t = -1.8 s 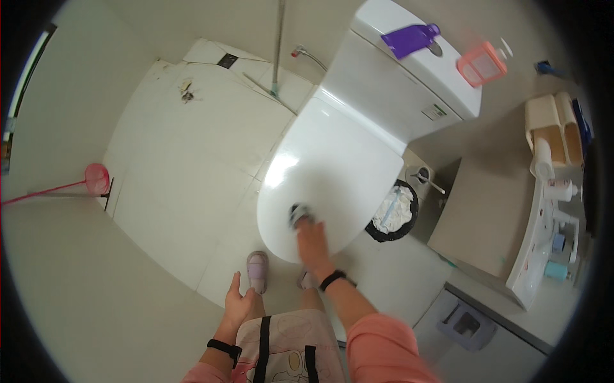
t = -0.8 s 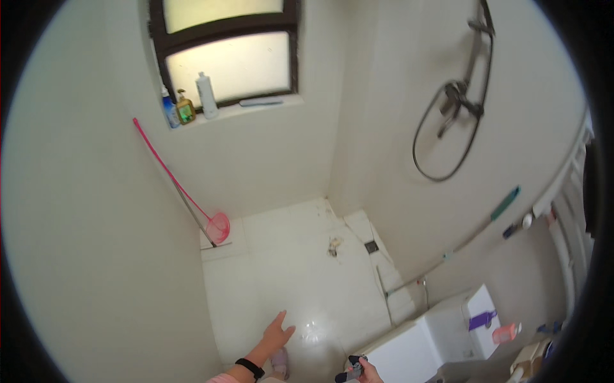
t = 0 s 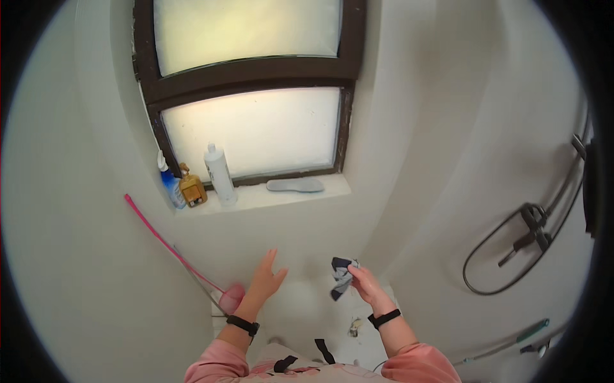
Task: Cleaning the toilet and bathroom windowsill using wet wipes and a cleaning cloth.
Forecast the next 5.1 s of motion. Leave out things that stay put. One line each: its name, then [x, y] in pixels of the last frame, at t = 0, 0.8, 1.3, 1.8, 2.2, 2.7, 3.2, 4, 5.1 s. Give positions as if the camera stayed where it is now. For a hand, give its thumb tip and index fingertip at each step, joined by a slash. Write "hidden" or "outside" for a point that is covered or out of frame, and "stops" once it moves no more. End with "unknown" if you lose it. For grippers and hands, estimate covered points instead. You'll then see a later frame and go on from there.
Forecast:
gray and navy cleaning cloth: [342, 277] [346, 198] [293, 193] [323, 187] [295, 204] [294, 200] [300, 213] [342, 210] [261, 200]
gray and blue shoe insole: [296, 186] [293, 187] [282, 167] [278, 170] [274, 171] [269, 170] [300, 180] [317, 182] [317, 184]
left hand: [286, 270]/[274, 249] [302, 194]/[306, 190] [275, 178]/[278, 166] [270, 181]/[274, 170] [267, 181]/[271, 171] [264, 177]/[267, 166] [298, 176]/[301, 168] [316, 187]/[314, 179] [232, 188]/[211, 181]
right hand: [349, 269]/[343, 271] [347, 186]/[344, 190] [293, 200]/[294, 198] [320, 197]/[324, 198] [301, 209]/[304, 209] [295, 204]/[297, 205] [303, 220]/[303, 219] [352, 200]/[341, 198] [260, 206]/[261, 203]

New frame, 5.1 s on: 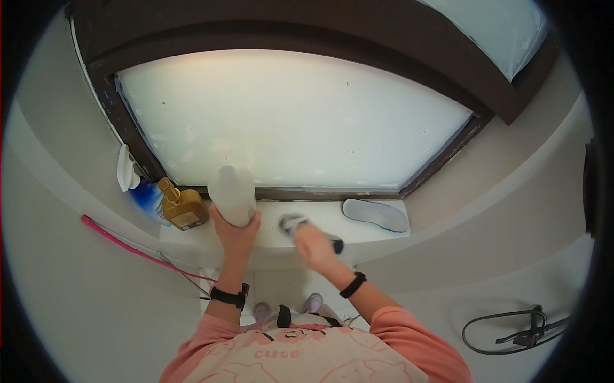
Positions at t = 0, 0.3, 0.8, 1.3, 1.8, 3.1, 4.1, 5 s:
gray and navy cleaning cloth: [296, 226] [270, 210] [254, 226] [278, 232] [323, 252] [233, 203] [219, 205] hidden
tall white bottle: [232, 196] [227, 220] [209, 231] [225, 224] [321, 196] [338, 201] stops
gold pump bottle: [183, 208] [183, 208] [183, 208] [183, 208] [183, 208] [197, 202] [156, 255] [250, 208]
left hand: [257, 212]/[221, 196] [256, 239]/[216, 215] [240, 248]/[201, 224] [254, 247]/[216, 219] [330, 218]/[305, 192] [203, 217]/[170, 192] [164, 265]/[141, 251] [255, 225]/[234, 196]
right hand: [295, 237]/[296, 231] [259, 226]/[263, 220] [248, 244]/[249, 239] [278, 247]/[282, 240] [331, 260]/[329, 258] [232, 218]/[229, 206] [220, 221]/[218, 217] [256, 237]/[253, 233]

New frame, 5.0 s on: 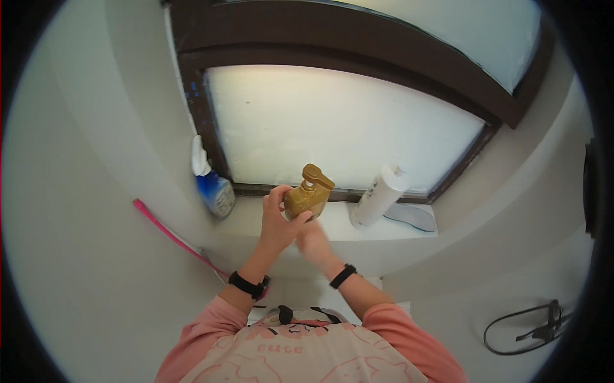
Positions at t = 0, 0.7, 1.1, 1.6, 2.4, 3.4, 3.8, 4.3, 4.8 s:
gray and navy cleaning cloth: hidden [313, 239] [309, 236] [303, 234] [234, 202] [220, 216] [236, 208] [244, 216] [235, 227]
gold pump bottle: [307, 198] [328, 196] stops
blue and white spray bottle: [212, 187] [212, 187] [207, 183] [215, 184] [168, 245] [161, 246] [194, 223] [213, 195] [215, 192]
left hand: [308, 215]/[291, 190] [324, 208]/[310, 183] [224, 194]/[195, 180] [223, 184]/[210, 175] [170, 253]/[158, 242] [162, 255]/[146, 242] [194, 234]/[183, 220] [218, 196]/[210, 188] [217, 191]/[204, 175]
right hand: [300, 233]/[298, 229] [315, 250]/[311, 245] [314, 249]/[310, 244] [304, 250]/[301, 242] [232, 215]/[234, 212] [228, 218]/[221, 211] [235, 227]/[234, 222] [244, 232]/[246, 227] [240, 240]/[237, 237]

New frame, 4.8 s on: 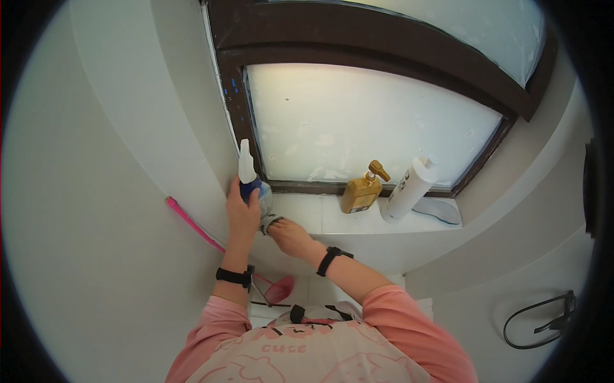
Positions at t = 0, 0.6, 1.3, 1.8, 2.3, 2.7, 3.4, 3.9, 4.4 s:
gray and navy cleaning cloth: [271, 224] [294, 214] [336, 231] [359, 234] [402, 244] [404, 222] [423, 248] [408, 227] [394, 272]
left hand: [255, 188]/[241, 173] [252, 184]/[234, 168] [255, 190]/[234, 170] [255, 217]/[233, 197] [338, 242]/[327, 219] [384, 229]/[380, 205] [385, 228]/[381, 204] [382, 236]/[383, 214] [383, 258]/[390, 239]
right hand: [276, 237]/[272, 234] [293, 233]/[290, 229] [342, 242]/[341, 238] [361, 245]/[359, 237] [407, 230]/[404, 229] [399, 218]/[406, 216] [431, 234]/[431, 234] [411, 234]/[413, 228] [397, 274]/[399, 265]

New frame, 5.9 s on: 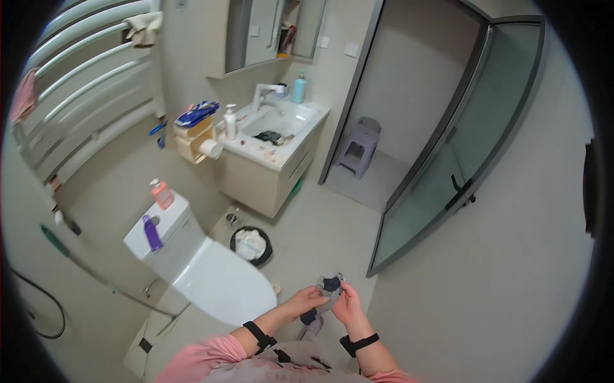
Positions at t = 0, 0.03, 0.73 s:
gray and navy cleaning cloth: [326, 292] [331, 284] [316, 155]
left hand: [328, 297]/[326, 294] [332, 291]/[331, 288] [302, 155]/[303, 154]
right hand: [342, 281]/[331, 277] [347, 275]/[336, 270] [336, 151]/[333, 151]

